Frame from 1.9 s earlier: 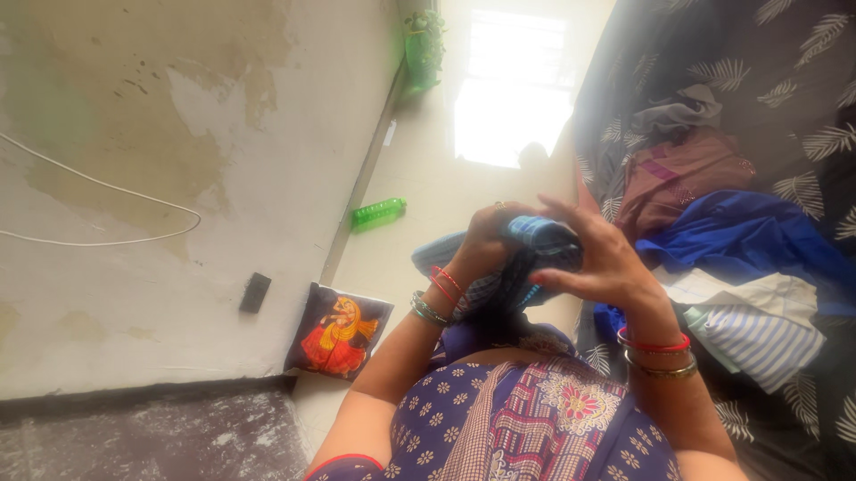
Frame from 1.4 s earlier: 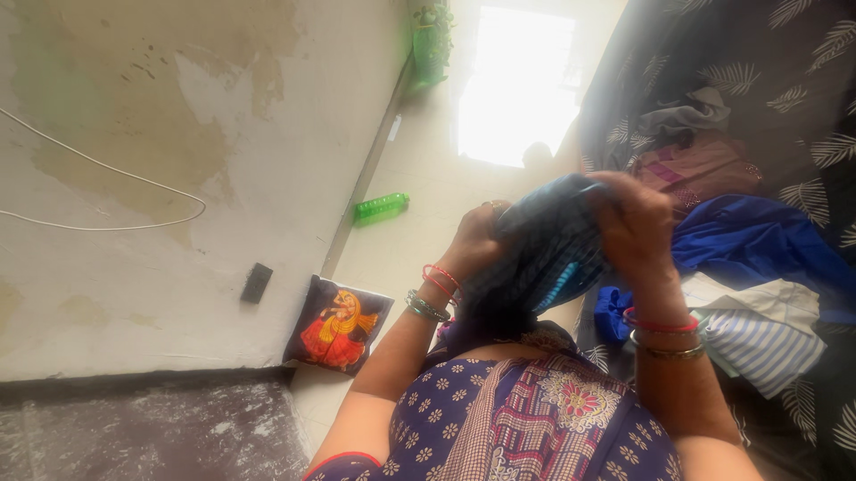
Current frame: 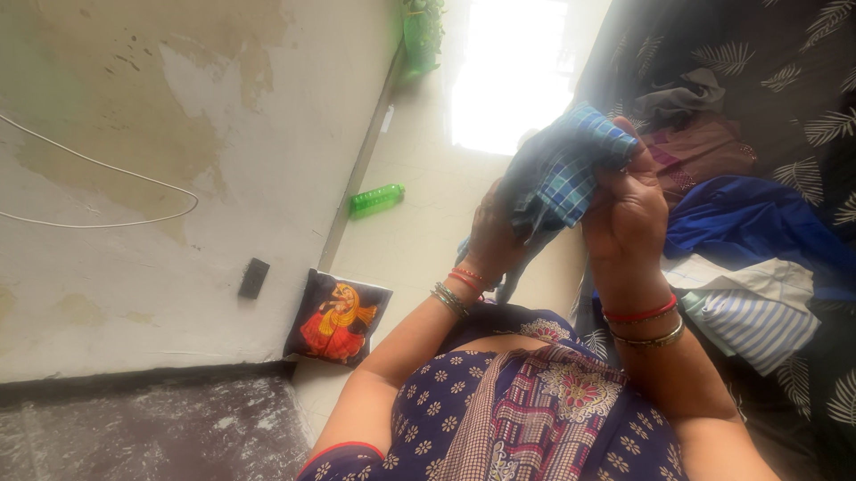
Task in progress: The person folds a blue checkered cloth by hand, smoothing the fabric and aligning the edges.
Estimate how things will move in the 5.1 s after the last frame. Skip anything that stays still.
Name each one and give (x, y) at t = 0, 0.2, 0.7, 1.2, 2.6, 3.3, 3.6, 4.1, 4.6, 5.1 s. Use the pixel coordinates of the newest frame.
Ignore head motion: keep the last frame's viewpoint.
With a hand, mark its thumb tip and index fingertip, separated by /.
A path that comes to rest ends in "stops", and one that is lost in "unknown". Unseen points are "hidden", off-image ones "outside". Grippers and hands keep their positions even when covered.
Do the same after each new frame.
blue checkered cloth: (555, 180) (551, 184) (558, 193) (521, 250) (521, 238) (527, 239) (532, 224) (537, 230) (553, 237) (568, 241)
left hand: (540, 225)/(516, 173) (548, 227)/(514, 177) (528, 218)/(532, 210) (510, 205)/(526, 207) (528, 260)/(533, 226) (520, 258)/(528, 226) (525, 227)/(530, 212) (535, 250)/(541, 237) (537, 247)/(539, 235) (550, 252)/(551, 241)
right hand: (612, 159)/(623, 124) (607, 160)/(618, 125) (625, 140)/(635, 103) (553, 208)/(549, 208) (554, 209)/(557, 202) (607, 210)/(609, 192) (581, 244)/(564, 223) (516, 279)/(516, 260) (526, 290)/(535, 282) (549, 285)/(556, 283)

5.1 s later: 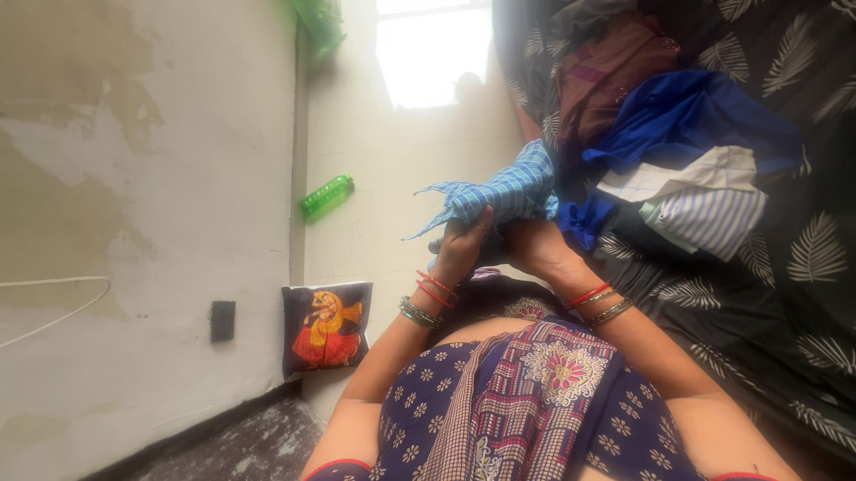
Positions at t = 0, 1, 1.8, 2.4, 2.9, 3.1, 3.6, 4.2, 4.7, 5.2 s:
blue checkered cloth: (506, 198) (538, 224) (538, 212) (526, 200) (500, 207) (498, 209) (491, 228) (487, 229) (454, 205) (435, 199)
left hand: (489, 217)/(487, 204) (564, 243)/(568, 228) (538, 220)/(537, 210) (518, 206)/(519, 196) (514, 229)/(517, 216) (515, 233)/(516, 221) (507, 239)/(511, 232) (499, 241)/(501, 233) (446, 219)/(444, 206) (423, 205)/(418, 194)
right hand: (503, 246)/(510, 241) (571, 175)/(551, 180) (765, 201)/(752, 207) (610, 208)/(584, 208) (509, 241)/(504, 233) (499, 251)/(494, 223) (485, 258)/(473, 238) (484, 263)/(473, 249) (496, 249)/(502, 243) (484, 204)/(477, 197)

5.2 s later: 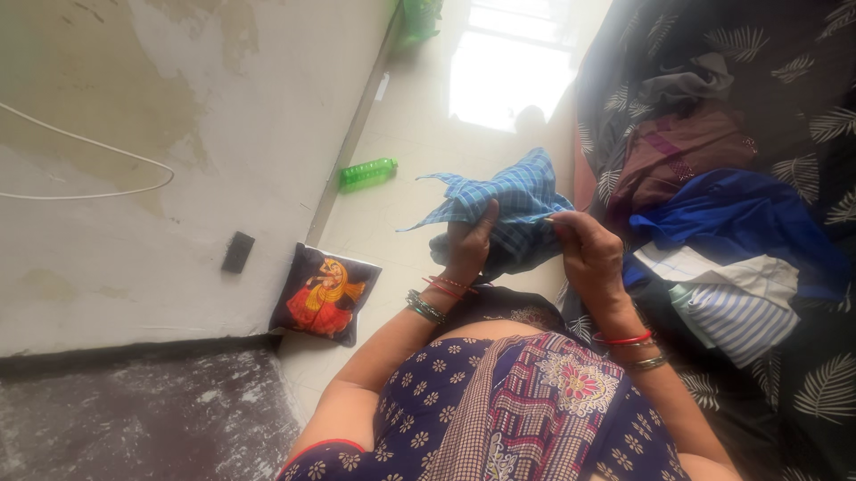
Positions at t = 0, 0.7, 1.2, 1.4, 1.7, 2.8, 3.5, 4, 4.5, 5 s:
blue checkered cloth: (508, 207) (500, 217) (511, 236) (512, 233) (516, 230) (600, 269) (551, 233) (504, 204) (518, 222) (510, 229)
folded banknotes: hidden (562, 231) (554, 227) (553, 231) (560, 232) hidden (836, 421) stops
left hand: (493, 208)/(491, 197) (501, 221)/(502, 214) (533, 239)/(532, 227) (530, 237)/(528, 224) (534, 236)/(534, 225) (593, 271)/(594, 264) (539, 231)/(538, 219) (487, 218)/(487, 202) (486, 234)/(496, 194) (486, 244)/(502, 208)
right hand: (554, 228)/(551, 219) (574, 213)/(569, 201) (563, 223)/(562, 209) (567, 227)/(564, 211) (569, 233)/(570, 216) (825, 382)/(827, 373) (634, 241)/(636, 235) (562, 206)/(570, 186) (599, 192)/(557, 183) (580, 218)/(545, 203)

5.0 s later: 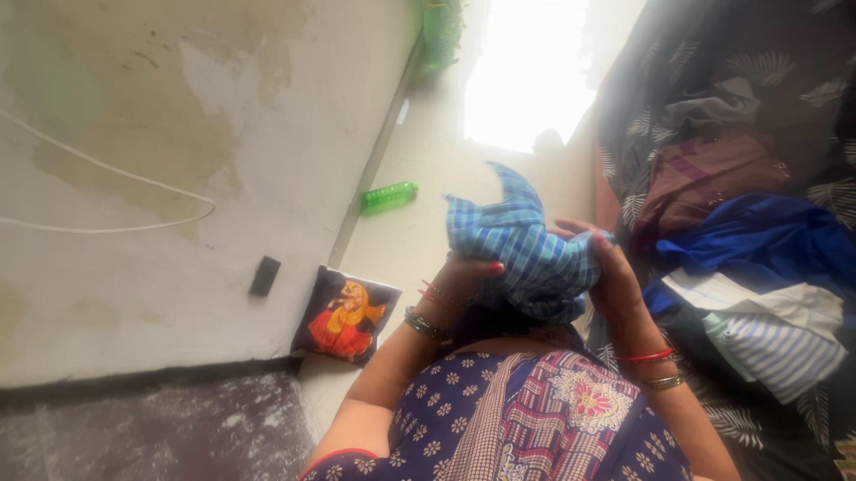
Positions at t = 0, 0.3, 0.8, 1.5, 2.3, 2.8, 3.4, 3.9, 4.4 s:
blue checkered cloth: (524, 251) (540, 261) (601, 219) (570, 216) (534, 240) (516, 224) (537, 230) (537, 223) (531, 208)
left hand: (500, 266)/(516, 230) (512, 280)/(532, 247) (535, 264)/(541, 235) (474, 210)/(504, 194) (548, 197)/(555, 173) (522, 169)/(518, 164) (527, 184)/(528, 180) (538, 211)/(540, 194) (527, 219)/(533, 185)
right hand: (594, 242)/(559, 225) (615, 240)/(552, 248) (669, 193)/(666, 174) (645, 194)/(633, 160) (538, 197)/(548, 170) (555, 213)/(543, 199) (569, 200)/(563, 186) (562, 212)/(556, 194) (545, 235)/(538, 197)

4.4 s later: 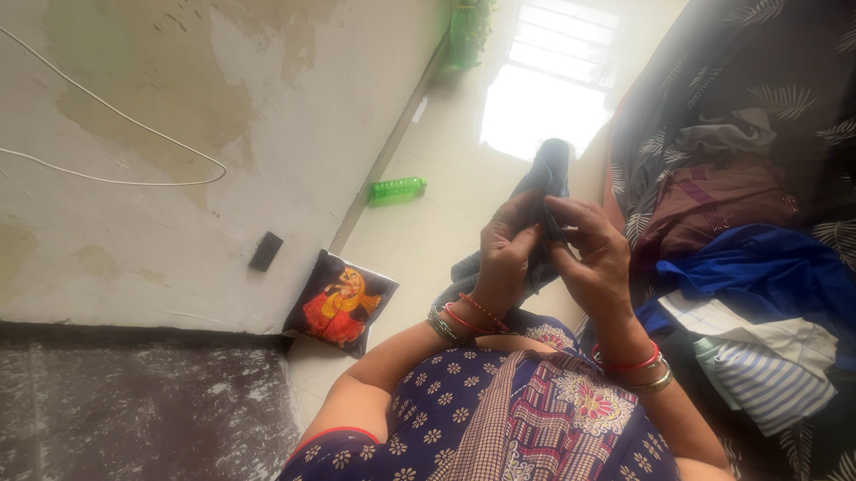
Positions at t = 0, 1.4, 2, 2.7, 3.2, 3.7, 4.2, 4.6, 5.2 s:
blue checkered cloth: (542, 214) (547, 216) (537, 217) (532, 220) (520, 219) (512, 224) (554, 248) (548, 227) (544, 207)
left hand: (537, 224)/(545, 192) (512, 209)/(541, 183) (502, 199)/(534, 177) (530, 233)/(522, 197) (501, 205)/(499, 177) (536, 215)/(513, 170) (519, 215)/(532, 198) (524, 168)/(534, 168) (531, 149)/(531, 149)
right hand: (552, 242)/(550, 203) (534, 253)/(536, 223) (527, 257)/(524, 243) (522, 270)/(518, 244) (522, 262)/(515, 242) (545, 236)/(542, 228) (611, 199)/(612, 204) (612, 172)/(620, 160) (606, 125)/(608, 134)

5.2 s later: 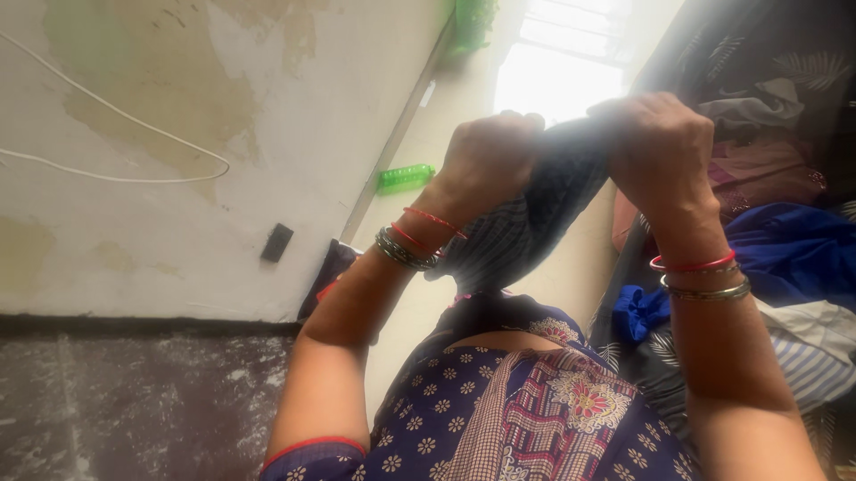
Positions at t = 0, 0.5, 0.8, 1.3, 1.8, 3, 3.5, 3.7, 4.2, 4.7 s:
blue checkered cloth: (542, 200) (549, 190) (543, 185) (551, 191) (563, 196) (594, 225) (583, 228) (575, 221) (566, 221) (563, 222)
left hand: (527, 140)/(527, 140) (540, 110)/(528, 113) (564, 89)/(564, 96) (578, 93)/(579, 92) (594, 125)/(596, 105) (567, 271)/(578, 250) (571, 256)/(575, 250) (562, 241)/(571, 233) (554, 239)/(562, 226) (551, 241)/(558, 223)
right hand: (607, 113)/(609, 122) (605, 101)/(609, 108) (604, 96)/(614, 97) (570, 147)/(596, 104) (612, 138)/(613, 113) (655, 161)/(665, 134) (639, 163)/(645, 148) (646, 161)/(636, 141) (590, 211)/(591, 179) (591, 215)/(590, 198)

